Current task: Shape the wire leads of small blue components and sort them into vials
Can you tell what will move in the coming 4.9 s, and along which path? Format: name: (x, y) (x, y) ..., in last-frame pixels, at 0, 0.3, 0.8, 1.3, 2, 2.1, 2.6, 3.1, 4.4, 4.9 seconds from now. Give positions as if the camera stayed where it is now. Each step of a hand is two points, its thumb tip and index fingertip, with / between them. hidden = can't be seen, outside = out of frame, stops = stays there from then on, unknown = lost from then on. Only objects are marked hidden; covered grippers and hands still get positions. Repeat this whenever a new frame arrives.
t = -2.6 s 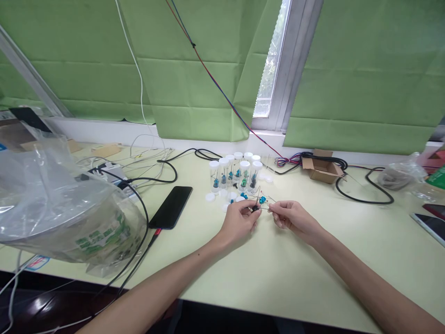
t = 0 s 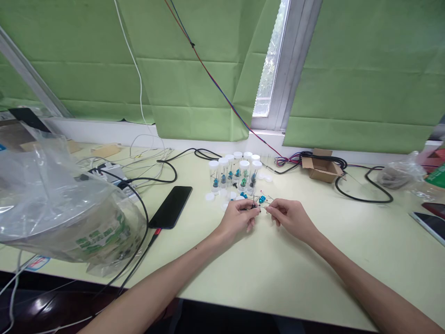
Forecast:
left hand: (264, 208)/(261, 212) (265, 208)/(262, 211) (265, 209)/(263, 212) (262, 210)/(264, 212) (262, 210)/(263, 206) (262, 209)/(262, 205) (261, 200)/(261, 212) (261, 201)/(258, 215) (262, 206)/(255, 198) (263, 208)/(265, 218)

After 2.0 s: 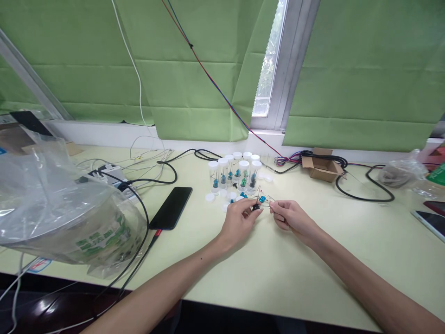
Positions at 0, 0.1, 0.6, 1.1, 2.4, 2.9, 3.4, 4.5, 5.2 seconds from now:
small black component with wire leads: (256, 207) (255, 207) (255, 212) (254, 213) (255, 208) (259, 214) (260, 218) (261, 217) (261, 214)
left hand: (262, 210)/(263, 206) (262, 209)/(262, 205) (261, 200)/(261, 212) (261, 201)/(258, 215) (262, 206)/(255, 198) (263, 208)/(265, 218) (265, 210)/(263, 216) (266, 215)/(264, 216) (264, 214)/(264, 215)
right hand: (268, 201)/(274, 214) (268, 200)/(273, 214) (266, 201)/(271, 216) (265, 203)/(270, 217) (270, 208)/(273, 216) (271, 209)/(272, 213) (265, 208)/(261, 204) (264, 212)/(259, 210) (264, 212)/(263, 213)

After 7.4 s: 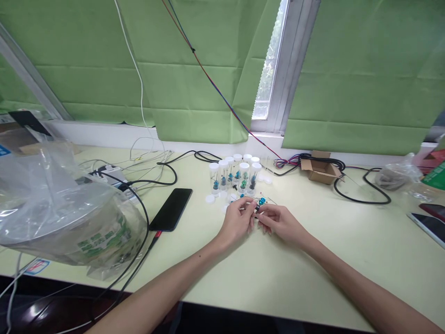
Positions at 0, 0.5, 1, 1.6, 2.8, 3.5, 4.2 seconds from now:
right hand: (257, 215)/(257, 218) (259, 215)/(256, 217) (265, 207)/(267, 204) (266, 208)/(265, 205) (264, 209)/(263, 207) stops

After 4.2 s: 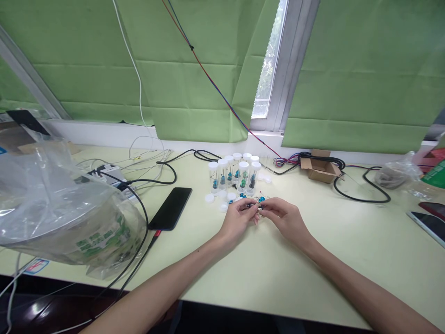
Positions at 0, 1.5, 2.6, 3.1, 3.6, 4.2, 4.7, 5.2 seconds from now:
left hand: (262, 204)/(260, 205) (255, 198)/(258, 206) (257, 200)/(260, 207) stops
right hand: (262, 211)/(259, 206) (261, 211)/(261, 208) (262, 208)/(262, 208) (263, 207)/(262, 208) (264, 205)/(261, 209) (260, 211)/(258, 206) (261, 209)/(259, 213) (263, 205)/(264, 220)

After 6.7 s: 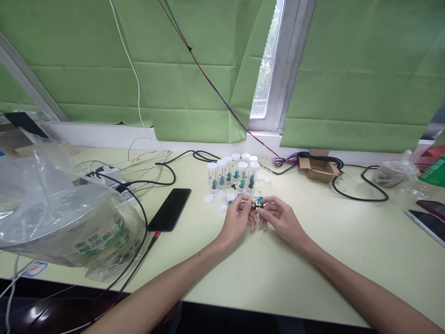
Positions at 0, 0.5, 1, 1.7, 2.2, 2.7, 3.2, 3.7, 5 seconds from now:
right hand: (260, 210)/(261, 206) (260, 209)/(262, 209) (261, 206)/(263, 215) (262, 204)/(262, 214) (260, 210)/(261, 206) (261, 209)/(262, 209) (260, 206)/(261, 214) (262, 203)/(265, 218) (263, 213)/(262, 208)

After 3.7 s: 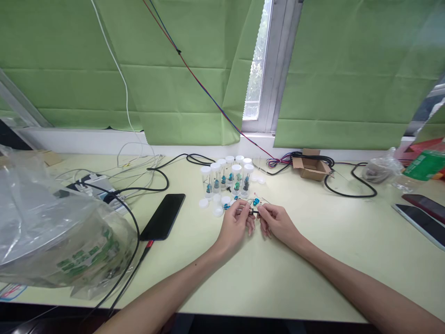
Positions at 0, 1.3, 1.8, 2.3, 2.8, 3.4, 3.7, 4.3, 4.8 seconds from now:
right hand: (258, 206)/(261, 221) (259, 216)/(257, 211) (263, 213)/(263, 218) (265, 210)/(273, 227) (262, 215)/(264, 226) (256, 212)/(264, 225) (254, 217)/(252, 209) (257, 215)/(254, 211) (258, 214)/(259, 219)

